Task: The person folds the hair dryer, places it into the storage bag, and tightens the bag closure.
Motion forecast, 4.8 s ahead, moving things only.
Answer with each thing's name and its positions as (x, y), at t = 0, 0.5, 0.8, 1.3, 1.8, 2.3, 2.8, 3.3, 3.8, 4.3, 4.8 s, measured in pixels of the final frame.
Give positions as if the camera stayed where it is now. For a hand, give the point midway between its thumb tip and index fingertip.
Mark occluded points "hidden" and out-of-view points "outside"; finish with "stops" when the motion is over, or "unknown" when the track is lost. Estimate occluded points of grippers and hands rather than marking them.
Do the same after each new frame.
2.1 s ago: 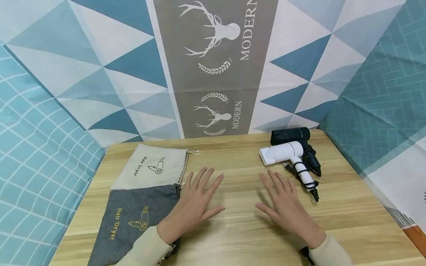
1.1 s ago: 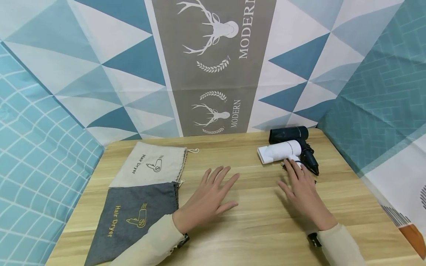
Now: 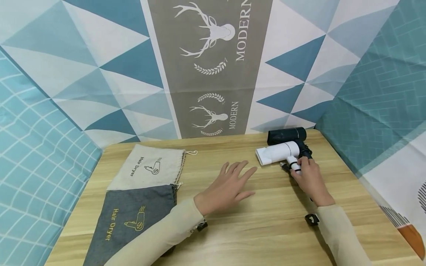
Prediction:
white folding hair dryer: (284, 153) (284, 153) (284, 153) (284, 153) (284, 153) (285, 152) (282, 151) (280, 151) (272, 154) (253, 160) (237, 165)
left hand: (252, 181) (265, 166) (270, 161) (270, 151) (275, 151) (273, 153) (271, 152) (270, 153) (264, 151) (248, 153) (233, 157)
right hand: (294, 168) (295, 168) (294, 168) (294, 167) (294, 168) (294, 168) (294, 174) (291, 172) (285, 174) (272, 179) (259, 181)

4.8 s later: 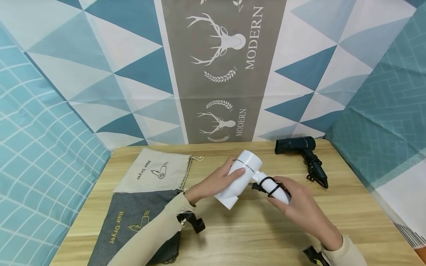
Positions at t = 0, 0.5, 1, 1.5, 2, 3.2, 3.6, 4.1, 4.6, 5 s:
white folding hair dryer: (244, 173) (228, 187) (210, 202) (200, 194) (201, 185) (194, 182) (192, 182) (195, 188) (206, 180) (206, 174)
left hand: (240, 165) (222, 175) (211, 178) (203, 173) (201, 162) (189, 159) (184, 159) (186, 164) (202, 152) (199, 147)
right hand: (267, 190) (253, 200) (242, 207) (238, 194) (237, 191) (230, 186) (226, 187) (226, 195) (226, 179) (227, 172)

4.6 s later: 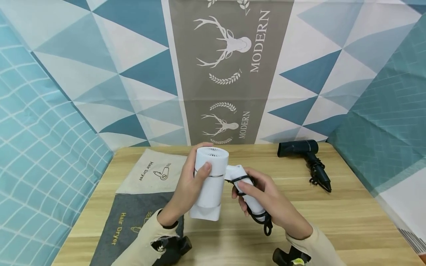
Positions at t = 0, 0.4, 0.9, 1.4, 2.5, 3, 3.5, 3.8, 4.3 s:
white folding hair dryer: (213, 181) (213, 176) (210, 181) (212, 183) (213, 186) (218, 188) (215, 186) (205, 178) (195, 167)
left hand: (208, 154) (206, 148) (201, 154) (200, 156) (197, 158) (202, 160) (200, 158) (184, 150) (169, 144)
right hand: (232, 181) (233, 173) (233, 180) (235, 182) (237, 181) (236, 181) (234, 178) (231, 173) (222, 182)

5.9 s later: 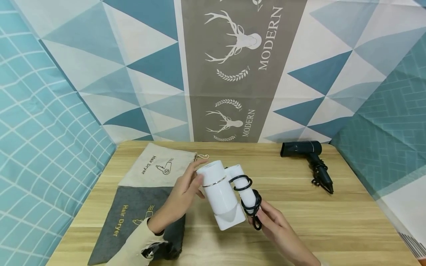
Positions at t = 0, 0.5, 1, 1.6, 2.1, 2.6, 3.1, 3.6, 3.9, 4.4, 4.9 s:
white folding hair dryer: (224, 192) (225, 192) (228, 193) (230, 193) (240, 187) (254, 177) (251, 179) (244, 187) (242, 189) (234, 197) (242, 191)
dark gray drawstring bag: (140, 219) (140, 219) (141, 219) (147, 222) (184, 198) (207, 191) (206, 192) (204, 190) (204, 189) (196, 189) (199, 191)
left hand: (201, 169) (184, 197) (172, 214) (146, 190) (189, 174) (221, 176) (217, 177) (217, 168) (218, 169) (215, 167) (220, 176)
right hand: (250, 208) (250, 207) (251, 207) (254, 207) (263, 201) (277, 195) (274, 196) (267, 200) (265, 202) (260, 206) (266, 202)

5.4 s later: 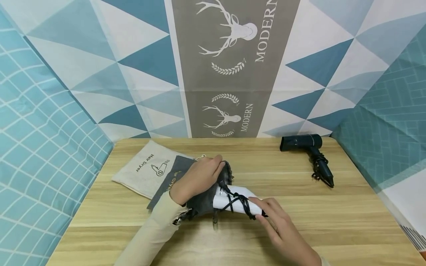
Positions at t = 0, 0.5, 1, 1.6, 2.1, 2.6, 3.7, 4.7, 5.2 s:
white folding hair dryer: (233, 199) (244, 197) (247, 202) (252, 203) (253, 207) (245, 217) (251, 209) (254, 206) (245, 206)
dark gray drawstring bag: (190, 190) (207, 173) (208, 174) (215, 175) (219, 172) (223, 175) (237, 172) (249, 175) (242, 178)
left hand: (218, 168) (232, 171) (234, 179) (239, 185) (246, 184) (249, 182) (251, 189) (256, 193) (252, 186)
right hand: (252, 209) (261, 199) (264, 198) (273, 215) (272, 221) (269, 223) (267, 211) (271, 214) (263, 214)

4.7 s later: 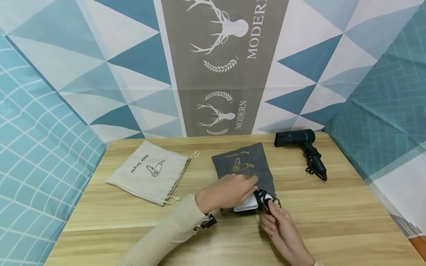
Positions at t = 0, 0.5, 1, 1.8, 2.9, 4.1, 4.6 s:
white folding hair dryer: (250, 202) (241, 202) (238, 196) hidden hidden hidden hidden
dark gray drawstring bag: (244, 172) (237, 175) (233, 172) (234, 171) (236, 176) (239, 182) (240, 183)
left hand: (252, 190) (248, 183) (243, 184) (247, 187) (247, 200) (212, 219) (207, 216)
right hand: (267, 209) (259, 210) (253, 196) (249, 188) (247, 206) (269, 199) (266, 220)

